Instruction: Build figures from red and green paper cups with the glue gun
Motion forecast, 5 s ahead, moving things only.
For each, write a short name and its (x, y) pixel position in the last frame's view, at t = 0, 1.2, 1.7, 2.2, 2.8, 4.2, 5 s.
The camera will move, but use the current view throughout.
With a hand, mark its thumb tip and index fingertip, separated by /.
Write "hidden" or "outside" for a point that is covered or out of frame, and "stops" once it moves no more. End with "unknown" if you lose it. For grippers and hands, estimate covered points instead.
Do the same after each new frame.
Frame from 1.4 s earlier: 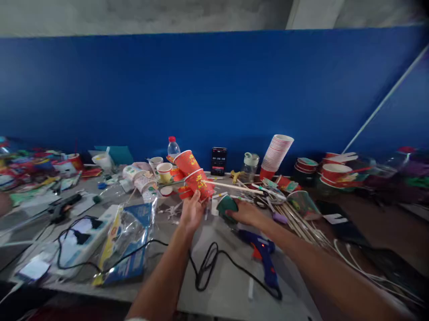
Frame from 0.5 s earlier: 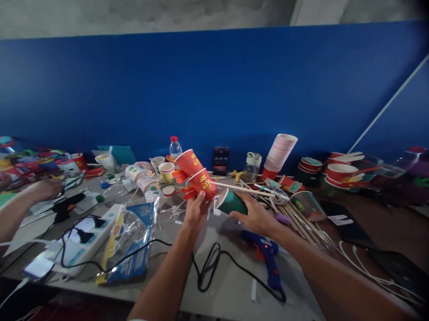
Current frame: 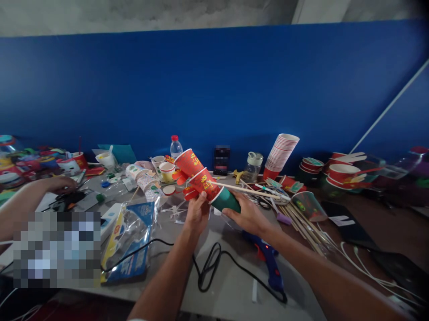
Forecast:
green paper cup: (226, 202) (222, 197) (222, 200) (222, 196) (224, 198) (221, 195) (222, 192)
right hand: (224, 208)/(225, 188) (222, 204)/(221, 187) (220, 203)/(218, 188) (221, 204)/(222, 187) (221, 205)/(225, 185) (221, 202)/(221, 183) (224, 204)/(234, 172)

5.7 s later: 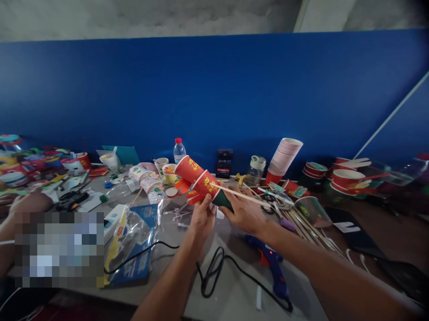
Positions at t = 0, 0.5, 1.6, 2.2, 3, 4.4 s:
red paper cup figure with wooden stick: (198, 179) (197, 179) (192, 173) (183, 171) (206, 174) (209, 174)
green paper cup: (223, 201) (222, 200) (229, 199) (221, 196) (230, 208) (228, 209)
blue glue gun: (271, 256) (271, 256) (279, 246) (281, 229) (290, 209) hidden
left hand: (211, 194)/(207, 191) (211, 194)/(206, 189) (203, 192)/(205, 184) (195, 188)/(198, 178) (216, 195)/(214, 184) (219, 196)/(216, 186)
right hand: (221, 206)/(219, 185) (219, 206)/(220, 184) (276, 255)/(280, 262) (274, 234)/(273, 236) (277, 217)/(270, 217) unknown

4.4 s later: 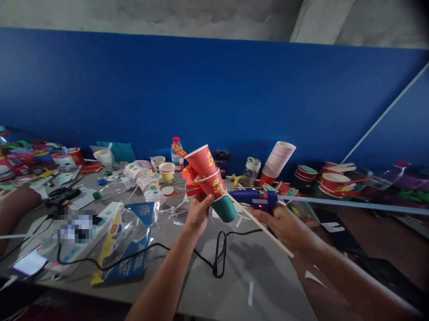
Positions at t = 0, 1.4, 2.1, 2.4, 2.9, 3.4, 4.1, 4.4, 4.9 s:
blue glue gun: hidden (261, 198) (266, 197) (279, 203) (275, 235) (273, 242) (274, 244) (273, 254) (273, 254)
left hand: (216, 195)/(213, 185) (216, 195)/(214, 187) (214, 195)/(213, 186) (210, 193)/(209, 185) (207, 191)/(205, 183) (208, 191)/(205, 182) (209, 191)/(206, 181) (209, 191)/(206, 183) (208, 191)/(208, 185)

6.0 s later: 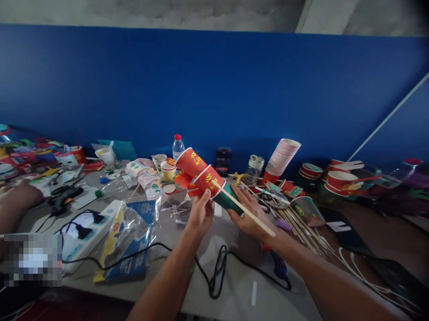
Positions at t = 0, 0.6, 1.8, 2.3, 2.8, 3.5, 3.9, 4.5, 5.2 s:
red paper cup figure with wooden stick: (200, 173) (199, 173) (208, 173) hidden hidden (205, 173) (211, 174) (213, 174) (223, 164)
green paper cup: (229, 199) (227, 198) (234, 203) (235, 204) (236, 204) (231, 199) (237, 205) (241, 206) (242, 204)
right hand: (230, 208)/(229, 185) (228, 209)/(226, 186) (235, 212)/(233, 185) (237, 213)/(236, 185) (236, 212)/(232, 187) (231, 207)/(230, 184) (230, 192)/(227, 179) (226, 199)/(224, 173) (234, 188)/(228, 173)

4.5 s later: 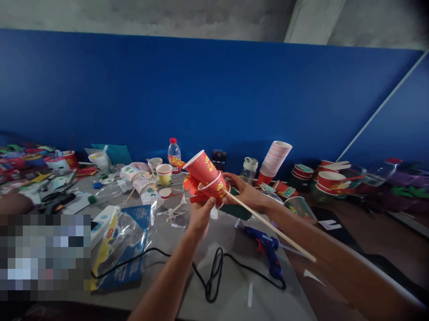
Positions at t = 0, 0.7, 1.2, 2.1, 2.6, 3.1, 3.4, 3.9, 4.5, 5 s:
red paper cup figure with wooden stick: (208, 177) (217, 167) (232, 160) (219, 176) (222, 179) (223, 183) stops
green paper cup: (235, 208) (237, 206) (247, 202) (234, 216) (231, 221) (231, 228) (229, 227) (228, 227) (231, 230) (232, 232)
left hand: (215, 197)/(214, 188) (212, 194)/(212, 183) (206, 192)/(204, 188) (225, 207)/(223, 191) (230, 206)/(224, 191) (231, 211)/(228, 196) (231, 210)/(227, 196) (230, 208)/(224, 195) (225, 207)/(230, 198) (227, 206)/(229, 195)
right hand: (220, 202)/(219, 176) (228, 191)/(222, 176) (241, 185)/(235, 172) (226, 200)/(222, 184) (232, 200)/(221, 184) (232, 201)/(222, 186) (231, 203)/(222, 189) (232, 208)/(222, 188) (231, 208)/(226, 183) (232, 209)/(228, 184)

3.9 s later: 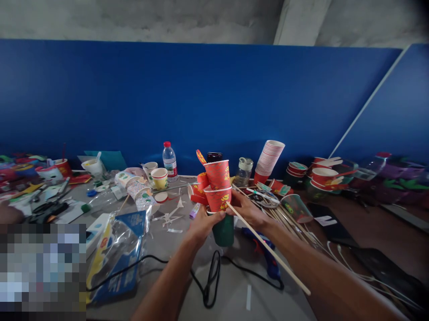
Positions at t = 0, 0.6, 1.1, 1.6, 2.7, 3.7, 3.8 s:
red paper cup figure with wooden stick: (218, 186) (218, 186) (217, 187) (220, 187) (203, 182) (278, 152) (287, 151)
green paper cup: (223, 230) (226, 233) (227, 234) (225, 234) (224, 214) (254, 183) (259, 181)
left hand: (225, 210)/(220, 198) (219, 210)/(225, 200) (221, 208)/(224, 197) (220, 207)/(220, 198) (211, 200)/(210, 187) (204, 196)/(204, 199) (204, 196)/(204, 199)
right hand: (226, 210)/(216, 190) (225, 210)/(220, 185) (226, 211)/(222, 186) (226, 213)/(217, 193) (235, 220)/(234, 195) (284, 198)/(277, 199) (289, 196)/(282, 197)

